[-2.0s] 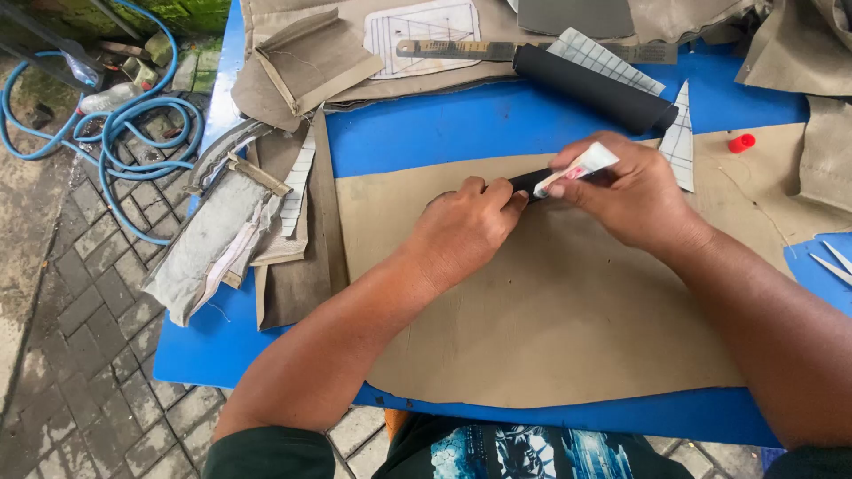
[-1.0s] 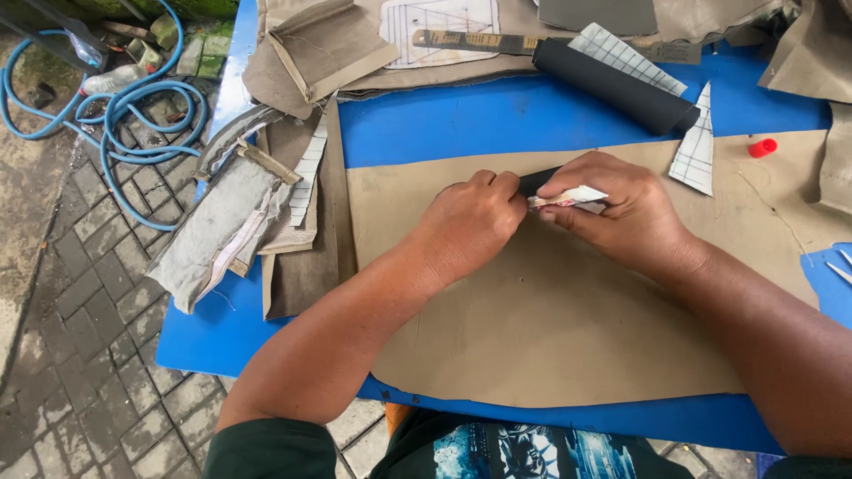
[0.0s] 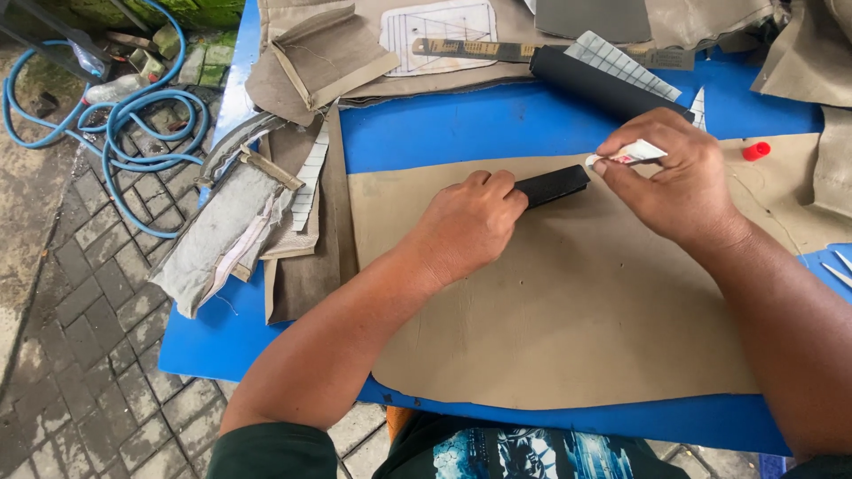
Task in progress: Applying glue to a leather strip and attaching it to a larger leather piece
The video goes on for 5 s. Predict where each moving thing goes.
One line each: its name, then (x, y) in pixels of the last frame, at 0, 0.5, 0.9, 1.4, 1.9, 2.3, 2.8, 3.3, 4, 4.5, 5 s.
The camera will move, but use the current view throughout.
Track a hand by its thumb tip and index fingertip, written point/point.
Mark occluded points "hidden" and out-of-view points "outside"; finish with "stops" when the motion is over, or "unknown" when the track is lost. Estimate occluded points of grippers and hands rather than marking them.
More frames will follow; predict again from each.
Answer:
white glue tube: (628, 154) (621, 156) (631, 150) (567, 224) (578, 230) (571, 213) (574, 209) (581, 186) (570, 212) (554, 220) (519, 275)
black leather piece with white grid backing: (522, 193) (521, 198) (516, 210) (512, 205) (512, 206) (513, 207) (514, 206) (527, 203) (532, 197) stops
left hand: (493, 201)/(502, 214) (505, 217)/(527, 186) (520, 218)/(509, 134) (516, 213)/(495, 135) (515, 212)/(494, 136) (516, 214)/(497, 134) (516, 217)/(493, 134) (503, 203)/(517, 174) (483, 246)/(454, 255) (506, 256)/(512, 220) (476, 287)/(524, 236)
right hand: (594, 157)/(604, 150) (589, 162)/(595, 153) (589, 163)/(608, 147) (538, 229)/(532, 222) (548, 245)/(543, 237) (540, 226)/(539, 215) (553, 228)/(548, 222) (546, 218)/(566, 180) (569, 221)/(540, 179) (551, 241)/(530, 221) (513, 296)/(496, 270)

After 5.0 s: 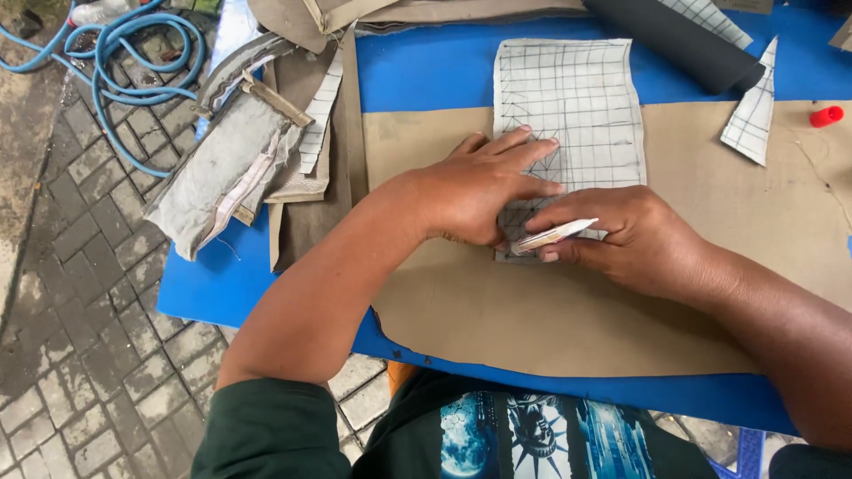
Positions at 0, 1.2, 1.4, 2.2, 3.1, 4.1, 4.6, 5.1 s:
white glue tube: (555, 236) (630, 217) (661, 213) (636, 183) (642, 177) (546, 188) (665, 163) (647, 186)
black leather piece with white grid backing: (568, 146) (571, 150) (573, 150) (569, 138) (569, 134) (573, 134) (575, 134) (571, 126)
left hand: (501, 246)/(560, 194) (499, 256)/(561, 188) (503, 251)/(559, 185) (513, 195)/(514, 190) (594, 343)/(586, 231) (590, 345)/(594, 229) (584, 331)/(601, 230) (547, 243)/(573, 201)
right hand: (546, 258)/(531, 228) (632, 232)/(612, 235) (651, 228)/(653, 228) (622, 206)/(626, 187) (620, 206)/(635, 180) (542, 194)/(523, 181) (662, 169)/(647, 159) (631, 206)/(617, 196)

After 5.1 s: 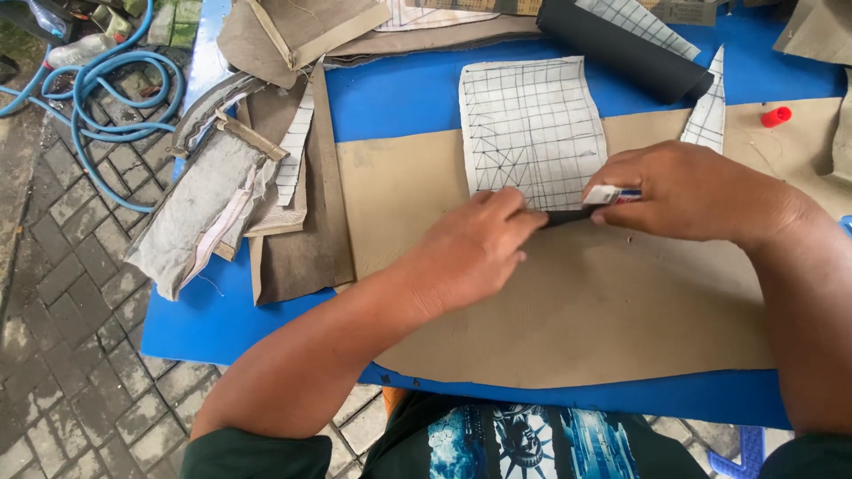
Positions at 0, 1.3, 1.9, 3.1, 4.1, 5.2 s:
white glue tube: (611, 196) (587, 174) (524, 203) (609, 217) (645, 115) (490, 173)
black leather piece with white grid backing: (534, 144) (527, 178) (525, 176) (528, 179) (530, 166) (508, 166)
left hand: (521, 257)/(542, 215) (567, 340)/(546, 246) (575, 348)/(539, 243) (567, 311)/(550, 227) (571, 310)/(545, 216) (557, 309)/(530, 233)
right hand: (597, 216)/(584, 207) (588, 208)/(570, 186) (517, 221)/(502, 194) (606, 258)/(600, 228) (608, 119)/(602, 127) (485, 201)/(478, 177)

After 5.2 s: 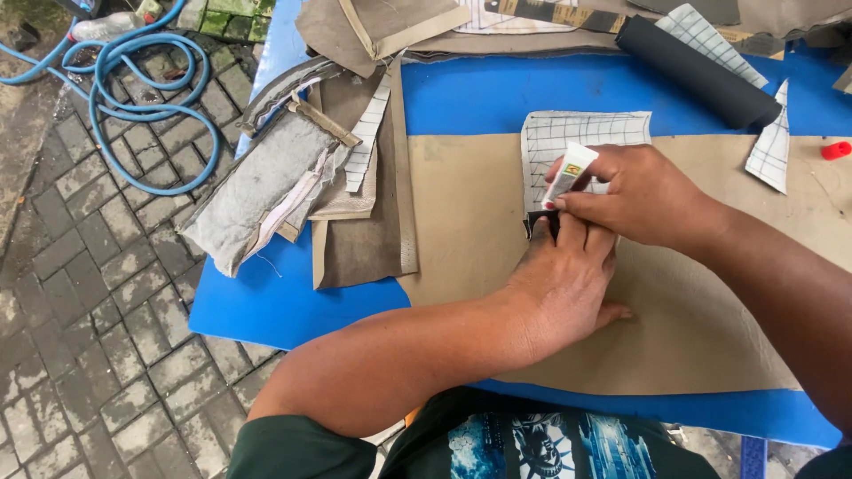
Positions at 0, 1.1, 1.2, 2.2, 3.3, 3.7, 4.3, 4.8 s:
white glue tube: (567, 174) (708, 147) (722, 142) (635, 209) (688, 204) (655, 193) (672, 167) (603, 168)
black leather piece with white grid backing: (583, 170) (607, 158) (615, 155) (616, 225) (628, 215) (628, 216) (625, 209) (603, 206)
left hand: (621, 315)/(599, 237) (568, 181)/(593, 181) (572, 176)/(600, 178) (637, 355)/(633, 255) (595, 250)/(621, 236) (581, 214)/(611, 210) (637, 335)/(628, 230) (636, 337)/(619, 227)
right hand: (558, 202)/(553, 178) (696, 177)/(692, 158) (698, 169)/(698, 149) (616, 235)/(608, 213) (691, 224)/(679, 217) (655, 218)/(652, 199) (656, 187)/(650, 166) (597, 186)/(601, 184)

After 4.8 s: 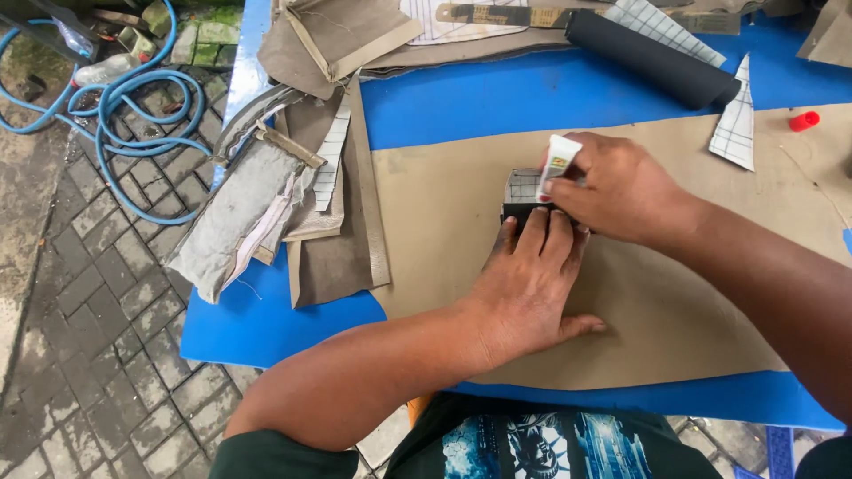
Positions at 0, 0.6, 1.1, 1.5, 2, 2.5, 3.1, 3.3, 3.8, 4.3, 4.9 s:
white glue tube: (556, 165) (639, 161) (615, 221) (615, 242) (632, 255) (660, 188) (647, 187) (630, 210) (632, 210) (618, 237) (647, 219)
black leather piece with white grid backing: (559, 202) (582, 203) (576, 214) (577, 218) (574, 252) (557, 252) (559, 266) (555, 261) (548, 240) (530, 215) (532, 220)
left hand: (605, 328)/(576, 221) (596, 304)/(583, 224) (566, 270)/(585, 222) (553, 246)/(569, 206) (570, 248)/(571, 203) (568, 259)/(565, 213) (570, 273)/(565, 194) (566, 267)/(560, 189) (557, 247)/(553, 183) (539, 219)/(525, 169) (544, 223)/(528, 170)
right hand: (552, 183)/(557, 180) (617, 169)/(612, 152) (612, 221)/(609, 214) (614, 225)/(606, 223) (608, 222)/(597, 222) (631, 214)/(615, 181) (608, 207)/(605, 179) (595, 236)/(587, 212) (595, 233)/(590, 206) (585, 259)/(579, 235) (612, 248)/(612, 218)

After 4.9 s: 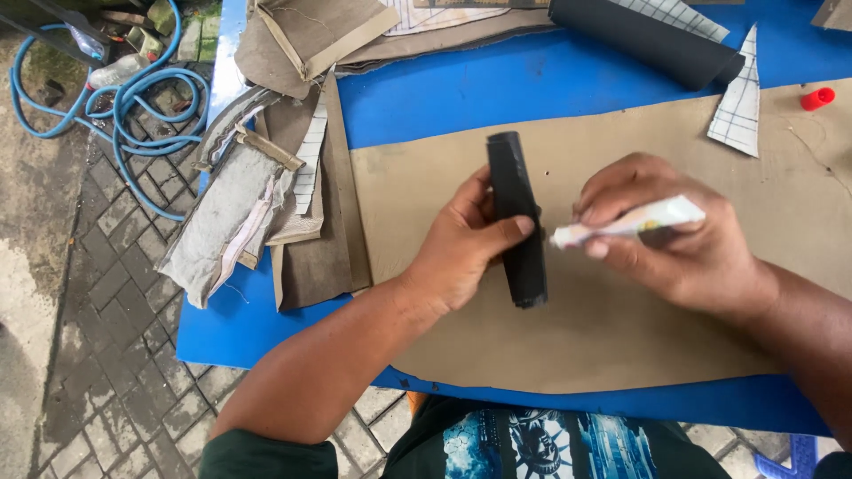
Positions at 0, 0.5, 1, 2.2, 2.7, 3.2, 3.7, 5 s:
white glue tube: (628, 222) (634, 187) (632, 202) (598, 263) (618, 238) (640, 157) (594, 207) (543, 272)
black leather piece with white grid backing: (516, 220) (543, 268) (545, 263) (515, 217) (499, 198) (535, 175) (563, 170) (567, 167)
left hand: (526, 223)/(513, 165) (555, 279)/(562, 204) (558, 273)/(563, 195) (528, 221)/(503, 152) (509, 203)/(491, 151) (500, 197)/(502, 188) (521, 240)/(482, 156) (500, 269)/(507, 264)
right hand: (591, 253)/(590, 222) (596, 210)/(597, 183) (590, 221)/(593, 201) (568, 282)/(558, 265) (597, 241)/(585, 250) (608, 182)/(607, 160) (581, 222)/(577, 180) (533, 293)/(514, 266)

